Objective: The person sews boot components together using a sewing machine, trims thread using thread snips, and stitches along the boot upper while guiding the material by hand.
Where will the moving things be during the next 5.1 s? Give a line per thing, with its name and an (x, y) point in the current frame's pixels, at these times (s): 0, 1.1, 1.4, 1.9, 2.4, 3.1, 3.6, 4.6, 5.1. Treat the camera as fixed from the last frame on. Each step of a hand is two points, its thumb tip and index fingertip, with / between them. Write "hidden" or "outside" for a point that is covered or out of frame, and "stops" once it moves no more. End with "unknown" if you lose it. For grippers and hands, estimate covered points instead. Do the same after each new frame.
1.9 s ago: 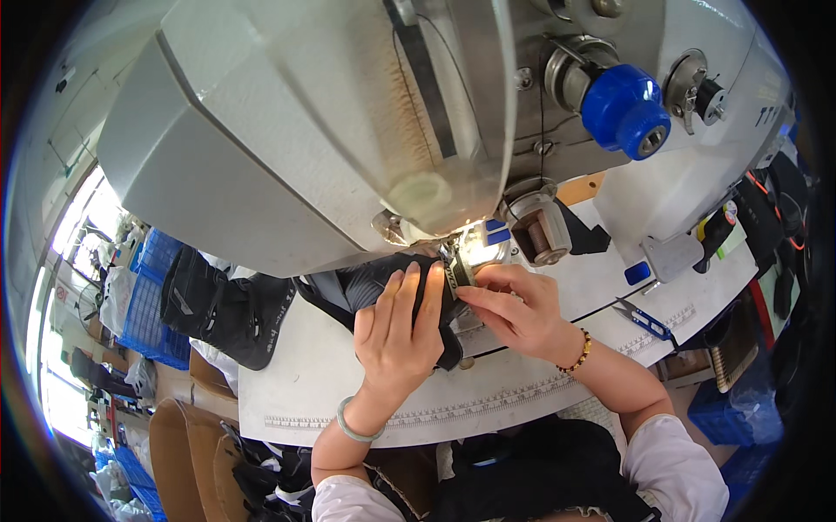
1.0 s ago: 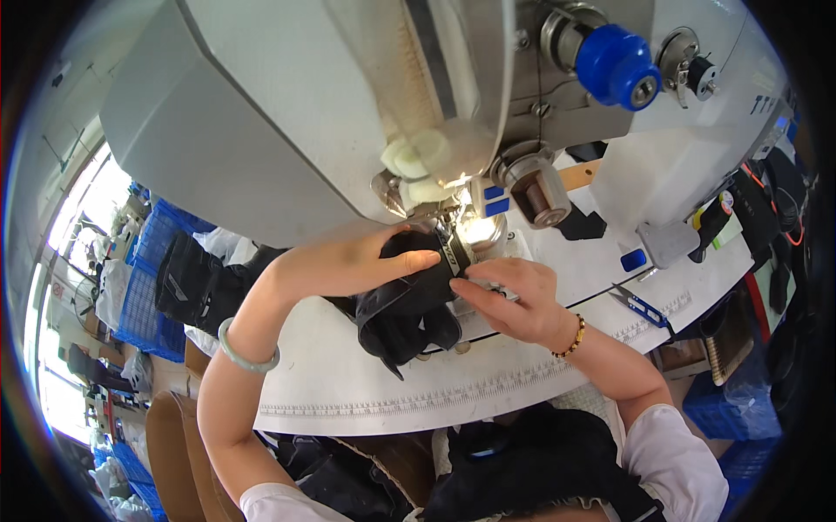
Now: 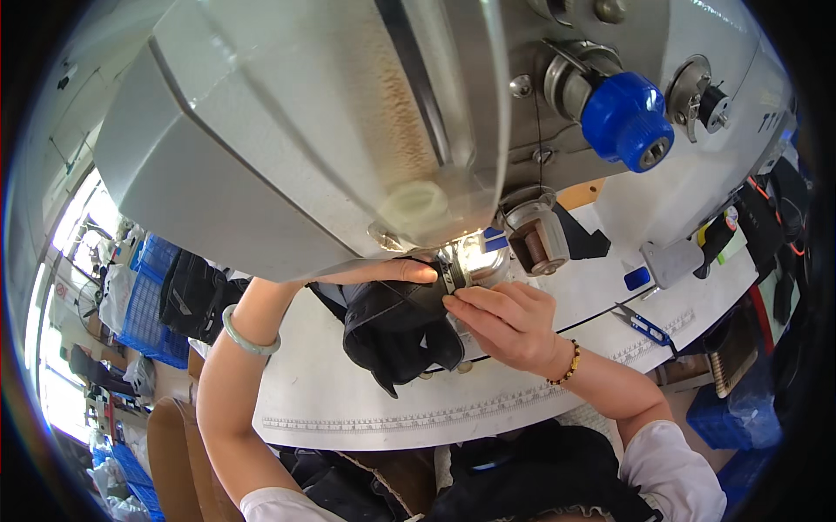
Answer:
black boot upper: (389, 321) (386, 316) (385, 313) (384, 310) (386, 316) (375, 315) (412, 387) (408, 373) (411, 377)
left hand: (432, 278)/(424, 229) (371, 221)/(344, 186) (371, 212)/(341, 184) (367, 195)/(336, 173) (421, 283)/(408, 237) (419, 274)/(404, 227) (449, 294)/(435, 304) (455, 295)/(444, 274) (449, 296)/(440, 271)
right hand: (468, 312)/(452, 300) (465, 296)/(450, 283) (465, 293)/(447, 280) (468, 298)/(447, 276) (464, 308)/(445, 287) (432, 337)/(432, 306) (442, 336)/(442, 320) (449, 320)/(451, 322) (472, 302)/(455, 299)

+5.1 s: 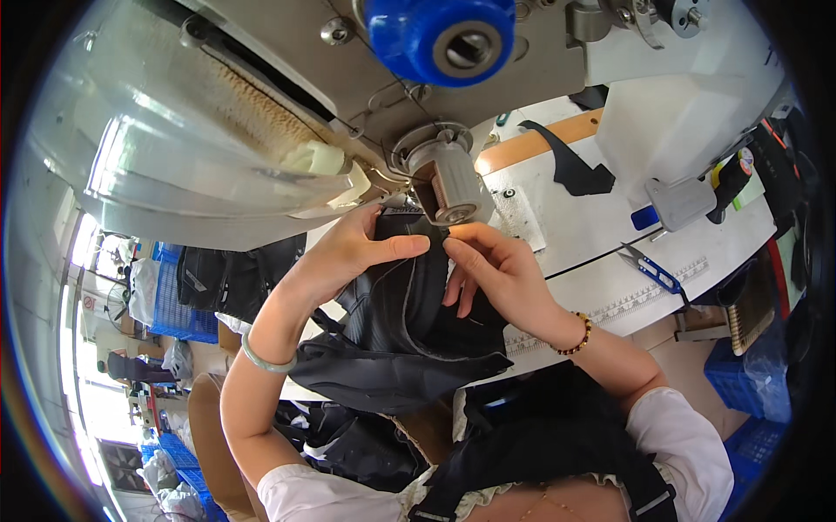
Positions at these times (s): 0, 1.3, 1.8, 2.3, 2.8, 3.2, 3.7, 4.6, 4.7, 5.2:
left hand: (427, 242)/(423, 216) (428, 252)/(420, 218) (428, 250)/(409, 227) (420, 248)/(414, 227) (410, 247)/(391, 218) (393, 228)/(381, 221) (404, 232)/(388, 228) (400, 229)/(373, 224) (398, 231)/(379, 218) (414, 242)/(415, 222)
right hand: (453, 246)/(439, 244) (429, 265)/(444, 265) (432, 262)/(449, 275) (432, 276)/(442, 269) (477, 253)/(452, 228) (463, 254)/(443, 238) (472, 264)/(438, 236) (448, 271)/(436, 259) (452, 285)/(436, 262) (424, 256)/(440, 271)

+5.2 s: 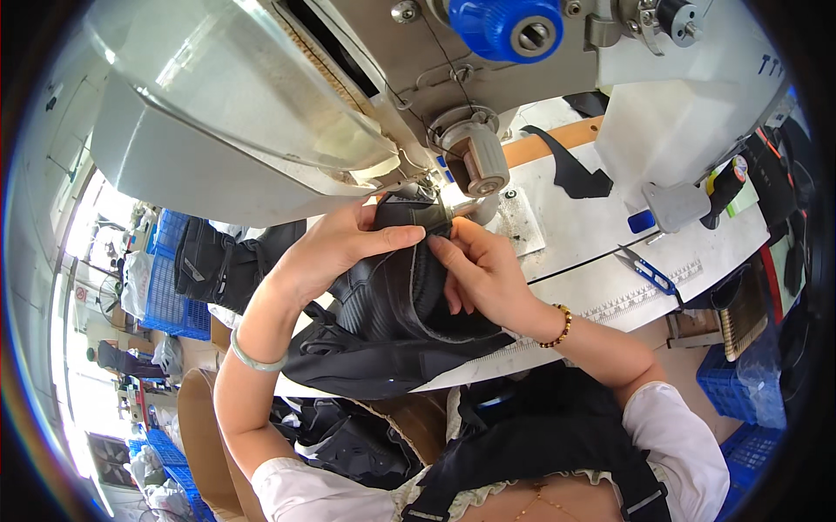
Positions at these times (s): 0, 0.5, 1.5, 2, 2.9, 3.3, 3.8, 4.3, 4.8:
black boot upper: (392, 311) (400, 311) (399, 316) (408, 317) (400, 312) (396, 305) (393, 305) (402, 303) (400, 302)
blue thread snips: (648, 271) (648, 271) (648, 271) (648, 271) (648, 271) (648, 271) (648, 271) (648, 271) (619, 256)
left hand: (424, 233)/(422, 215) (437, 235)/(415, 209) (441, 238)/(414, 194) (447, 236)/(423, 216) (440, 233)/(426, 212) (437, 229)/(423, 212) (444, 225)/(427, 206) (427, 218)/(408, 212) (431, 222)/(414, 198)
right hand: (430, 249)/(445, 264) (433, 256)/(452, 270) (441, 260)/(443, 268) (447, 258)/(447, 266) (441, 255)/(435, 270) (437, 249)/(437, 271) (434, 249)/(435, 271) (546, 278)/(551, 263) (627, 252)/(622, 243)

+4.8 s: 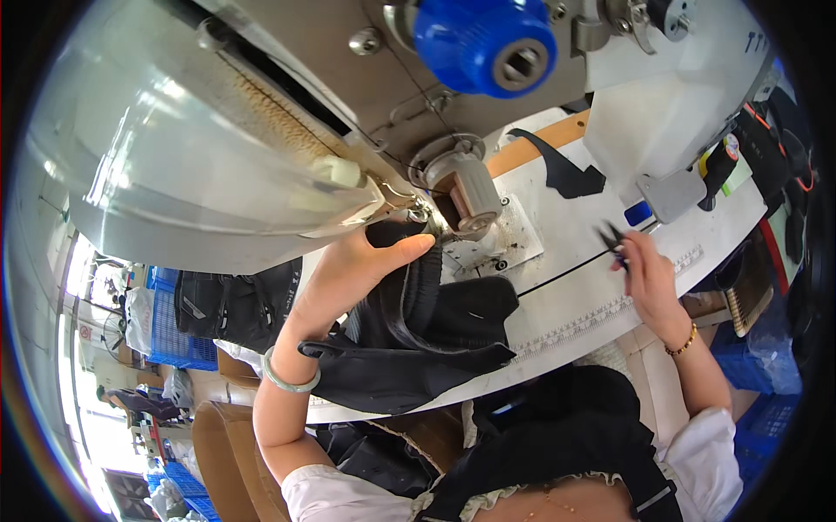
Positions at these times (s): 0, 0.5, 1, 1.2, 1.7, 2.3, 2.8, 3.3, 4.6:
blue thread snips: (619, 253) (506, 231) (503, 204) (498, 199) (512, 206) (502, 231) (468, 267) (464, 258) (453, 253)
left hand: (424, 243)/(406, 219) (425, 242)/(409, 220) (427, 243)/(411, 219) (425, 240)/(415, 220) (429, 237)/(414, 225) (429, 242)/(416, 237) (436, 242)/(416, 236) (429, 237)/(414, 221) (415, 228)/(415, 214)
right hand: (627, 247)/(620, 239) (492, 251)/(492, 237) (484, 232)/(473, 217) (479, 232)/(474, 218) (494, 238)/(507, 227) (511, 246)/(519, 225) (429, 288)/(438, 289) (432, 277)/(432, 280) (425, 266)/(431, 282)

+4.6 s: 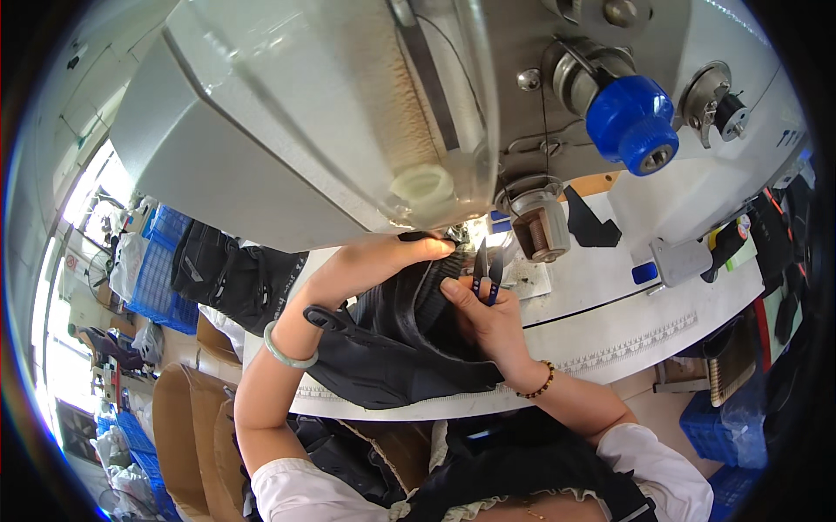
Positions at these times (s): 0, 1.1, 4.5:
black boot upper: (398, 331) (399, 331) (432, 347)
blue thread snips: (487, 275) (487, 268) (619, 323)
left hand: (447, 244)/(446, 230) (433, 241)/(443, 238) (422, 232)/(439, 217)

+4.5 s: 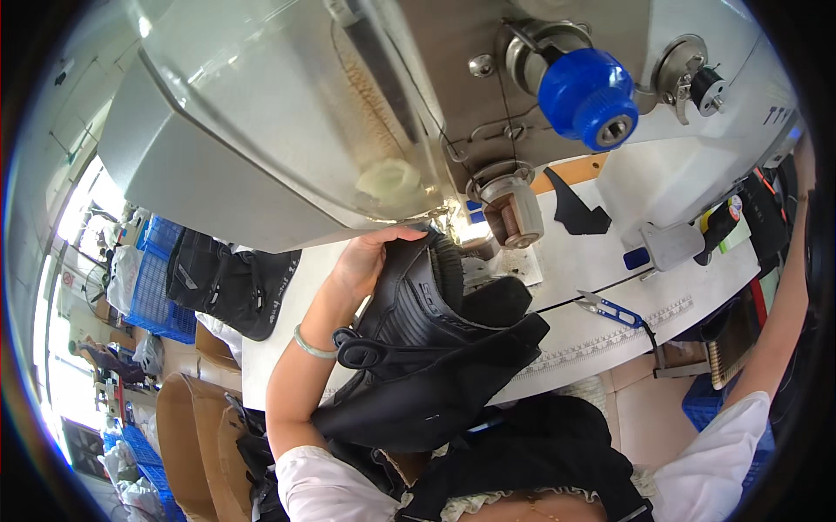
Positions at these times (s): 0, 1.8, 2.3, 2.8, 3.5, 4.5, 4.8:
black boot upper: (425, 342) (420, 344) (415, 339) (412, 338) (418, 339) (507, 340) (500, 344)
left hand: (408, 228)/(425, 212) (386, 238)/(396, 206) (417, 234)/(425, 204) (416, 235)/(422, 199) (394, 252)/(412, 246) (463, 279)/(480, 274) (469, 282)/(481, 269)

